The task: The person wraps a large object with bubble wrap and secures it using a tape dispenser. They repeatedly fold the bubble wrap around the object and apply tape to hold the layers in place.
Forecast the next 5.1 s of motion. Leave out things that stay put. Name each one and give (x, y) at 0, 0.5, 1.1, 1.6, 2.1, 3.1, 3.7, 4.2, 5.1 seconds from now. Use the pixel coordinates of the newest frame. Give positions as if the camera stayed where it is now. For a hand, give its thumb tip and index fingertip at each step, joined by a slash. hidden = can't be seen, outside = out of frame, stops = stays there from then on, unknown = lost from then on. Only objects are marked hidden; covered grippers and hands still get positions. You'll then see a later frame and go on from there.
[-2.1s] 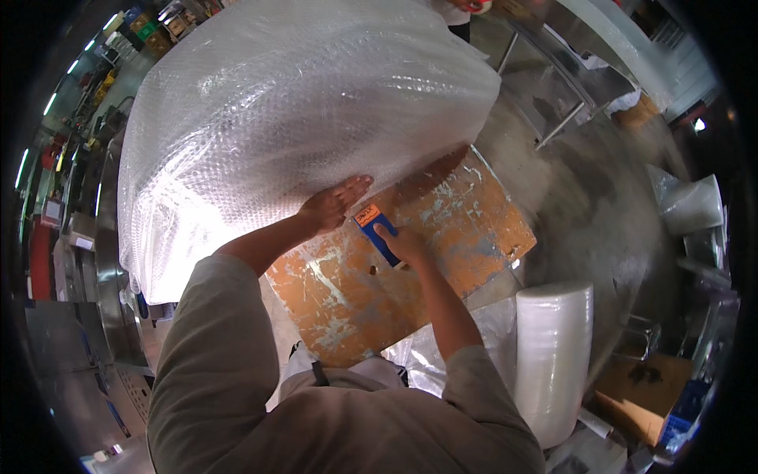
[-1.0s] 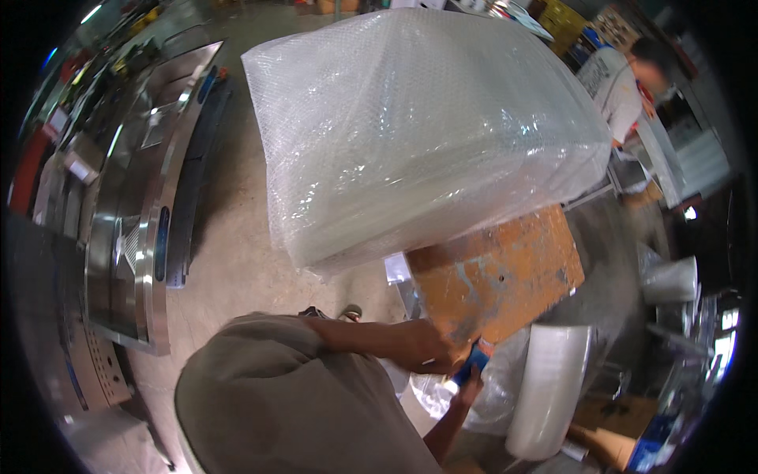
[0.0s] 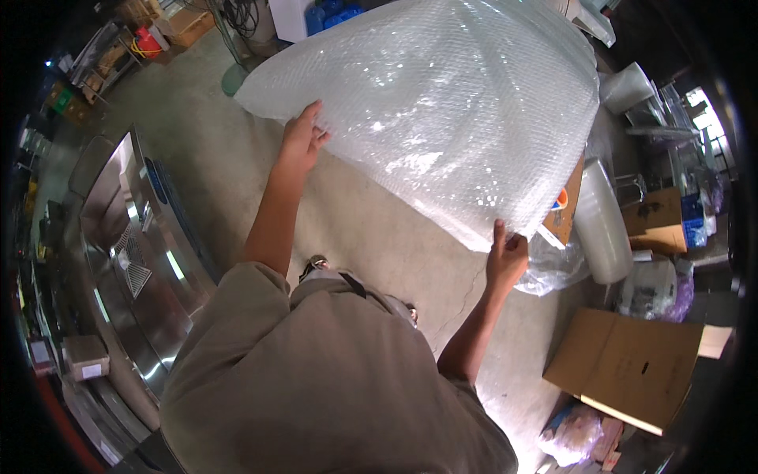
orange and blue tape dispenser: (559, 199) (559, 199) (559, 199) (559, 199) (546, 192) (422, 290) (444, 243) (427, 245) (400, 262)
large bubble wrap sheet: (444, 113) (430, 120) (447, 108) (480, 95) (496, 77) (548, 181) (548, 181) (502, 136) (450, 113)
left hand: (319, 100)/(321, 105) (312, 109)/(327, 115) (312, 126)/(309, 128) (401, 194)/(415, 169) (387, 203)/(405, 173) (447, 268)/(444, 274) (510, 182)/(527, 176) (432, 219)/(457, 233) (421, 240)/(419, 245)
right hand: (498, 223)/(507, 241) (518, 232)/(516, 236) (496, 231)/(507, 240) (540, 262)/(539, 261) (532, 197)/(546, 198) (389, 298)/(414, 298) (441, 247)/(440, 250) (430, 243)/(424, 250) (388, 266)/(397, 269)

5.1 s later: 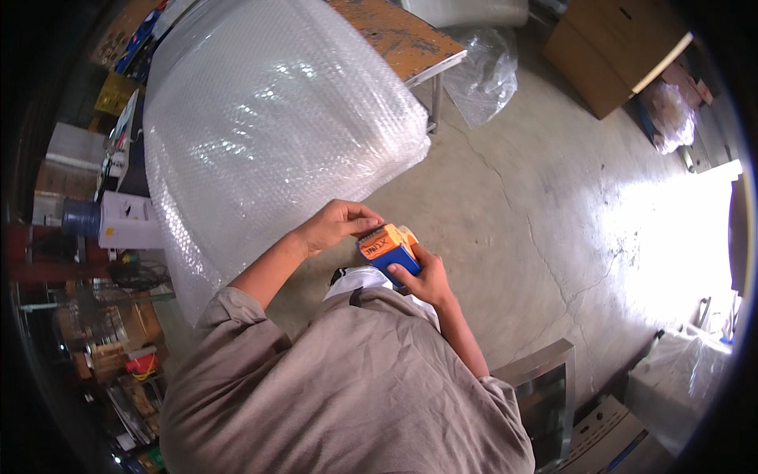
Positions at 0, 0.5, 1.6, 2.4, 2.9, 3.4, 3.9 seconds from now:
orange and blue tape dispenser: (390, 252) (344, 222) (312, 276) (339, 263) (362, 285) (335, 253) (239, 173)
large bubble wrap sheet: (272, 130) (272, 130) (272, 130) (286, 149) (285, 142) (274, 154) (254, 149)
left hand: (375, 223)/(381, 226) (305, 173)/(303, 150) (298, 248)/(314, 249) (307, 247)/(321, 225) (327, 264)/(327, 239) (229, 307)/(231, 289) (240, 283)/(243, 267)
right hand: (389, 267)/(401, 253) (343, 221)/(352, 221) (323, 288)/(337, 270) (330, 246)/(345, 256) (362, 284)/(387, 286) (346, 253)/(365, 244) (238, 179)/(267, 156)

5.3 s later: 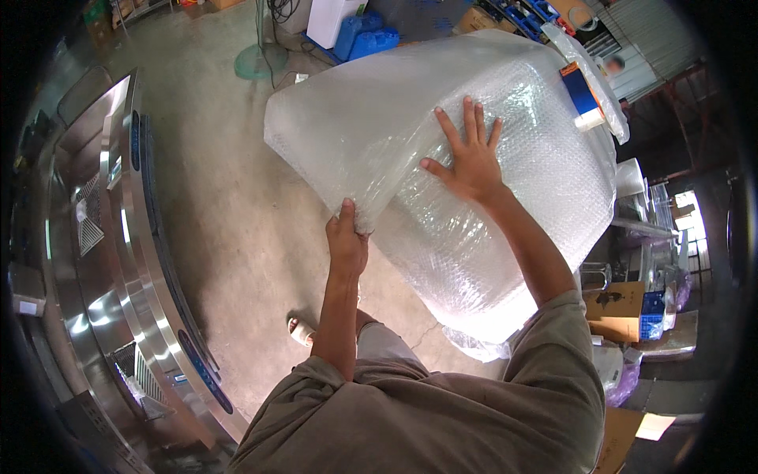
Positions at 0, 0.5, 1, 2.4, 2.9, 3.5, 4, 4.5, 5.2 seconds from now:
orange and blue tape dispenser: (580, 94) (580, 94) (580, 94) (343, 214) (382, 262) (374, 301) (320, 269) (366, 235) (396, 284)
large bubble wrap sheet: (456, 166) (447, 165) (452, 140) (431, 159) (450, 167) (476, 179) (449, 159) (449, 159) (475, 172)
left hand: (345, 201)/(357, 200) (371, 202)/(384, 205) (377, 212)/(357, 219) (336, 238)/(352, 252) (300, 242)/(314, 234) (371, 229)/(396, 242) (328, 233)/(334, 247) (378, 126)/(379, 127) (369, 238)/(399, 248)
right hand: (425, 161)/(440, 109) (409, 198)/(413, 149) (412, 207)/(412, 177) (322, 198)/(336, 230) (363, 246)/(372, 274) (379, 294)/(356, 302) (291, 269)/(316, 291) (340, 226)/(356, 259) (393, 290)/(386, 302)

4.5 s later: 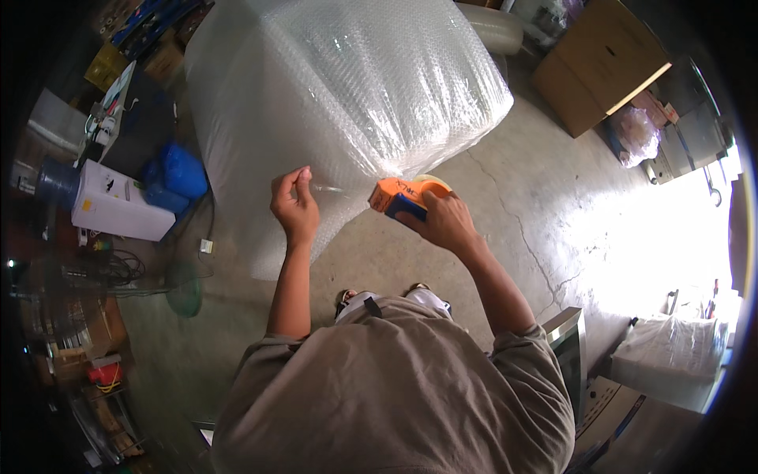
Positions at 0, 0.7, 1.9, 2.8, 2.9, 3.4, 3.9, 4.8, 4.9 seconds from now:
orange and blue tape dispenser: (405, 197) (438, 177) (427, 175) (449, 235) (446, 231) (419, 169) (394, 227) (449, 208) (434, 195)
large bubble wrap sheet: (332, 107) (344, 85) (342, 93) (342, 93) (342, 93) (342, 93) (343, 99) (334, 96) (334, 96)
left hand: (309, 173)/(308, 172) (396, 194)/(411, 169) (326, 156)/(300, 147) (447, 202)/(441, 189) (448, 201)/(449, 196) (416, 119)/(417, 116) (397, 206)/(417, 187) (423, 192)/(431, 188) (393, 178)/(410, 172)
right hand: (398, 218)/(424, 209) (444, 181)/(451, 188) (426, 186)/(445, 181) (455, 243)/(453, 239) (450, 240)/(448, 232) (429, 169)/(420, 190) (391, 207)/(390, 230) (464, 222)/(462, 202) (447, 208)/(448, 182)

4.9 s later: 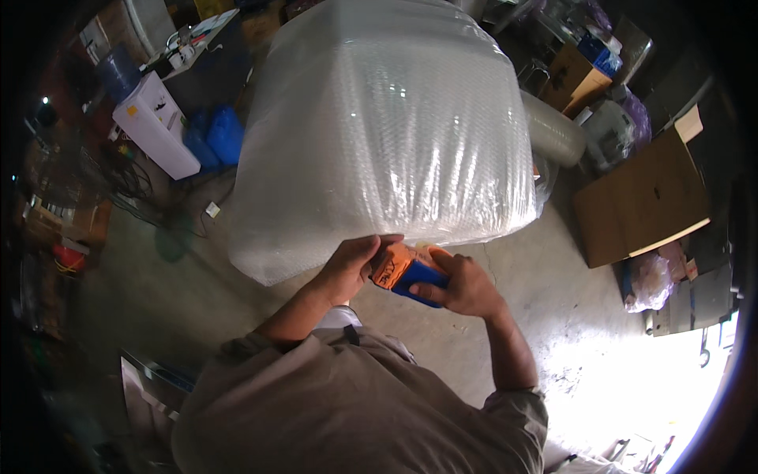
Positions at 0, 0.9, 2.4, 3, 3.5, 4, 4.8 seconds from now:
orange and blue tape dispenser: (409, 273) (411, 160) (456, 304) (304, 330) (321, 264) (329, 262) (318, 315)
large bubble wrap sheet: (379, 136) (379, 136) (367, 142) (361, 160) (361, 160) (361, 160) (375, 163)
left hand: (377, 241)/(399, 241) (292, 154)/(273, 139) (420, 200)/(434, 159) (299, 298)/(305, 304) (299, 171)/(297, 173) (303, 164)/(288, 133) (311, 253)/(336, 250)
right hand: (412, 290)/(429, 266) (404, 160)/(442, 160) (447, 310)/(467, 321) (297, 345)/(315, 338) (316, 271)/(329, 277) (327, 265)/(332, 271) (331, 306)/(315, 311)

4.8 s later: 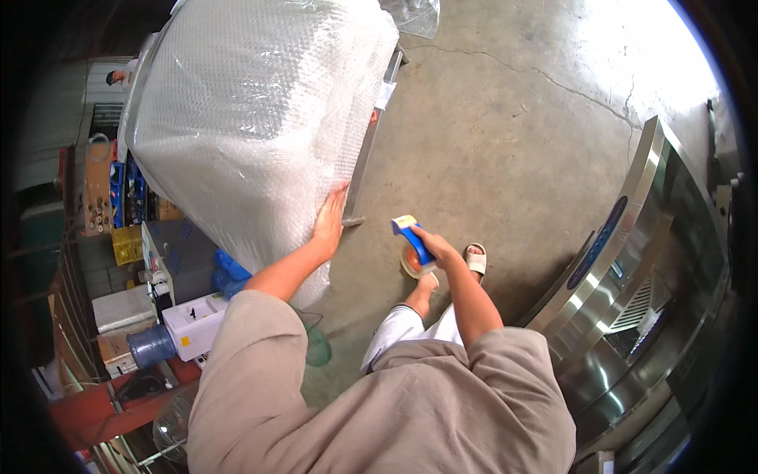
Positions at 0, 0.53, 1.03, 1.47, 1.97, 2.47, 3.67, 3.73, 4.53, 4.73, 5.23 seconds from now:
orange and blue tape dispenser: (413, 243) (392, 261) (318, 271) (338, 245) (355, 233) (411, 248) (333, 276) (334, 274) (357, 255) (396, 265) (354, 163)
large bubble wrap sheet: (261, 124) (257, 155) (257, 155) (257, 155) (248, 152) (258, 144) (256, 192) (256, 192) (260, 165) (264, 155) (252, 145)
left hand: (339, 219)/(347, 193) (346, 244)/(351, 240) (266, 255)/(272, 254) (275, 253)/(251, 243) (313, 259)/(275, 233) (337, 250)/(341, 227) (270, 256)/(246, 252) (270, 257)/(236, 258) (327, 282)/(332, 255) (330, 275)/(334, 255) (350, 279)/(349, 262)
right hand: (409, 224)/(410, 244) (393, 269)/(403, 264) (321, 286)/(347, 269) (334, 254)/(350, 242) (351, 240)/(371, 234) (405, 235)/(421, 248) (331, 284)/(351, 272) (332, 282)/(350, 270) (355, 260)/(372, 257) (392, 251)/(403, 268) (371, 132)/(354, 156)

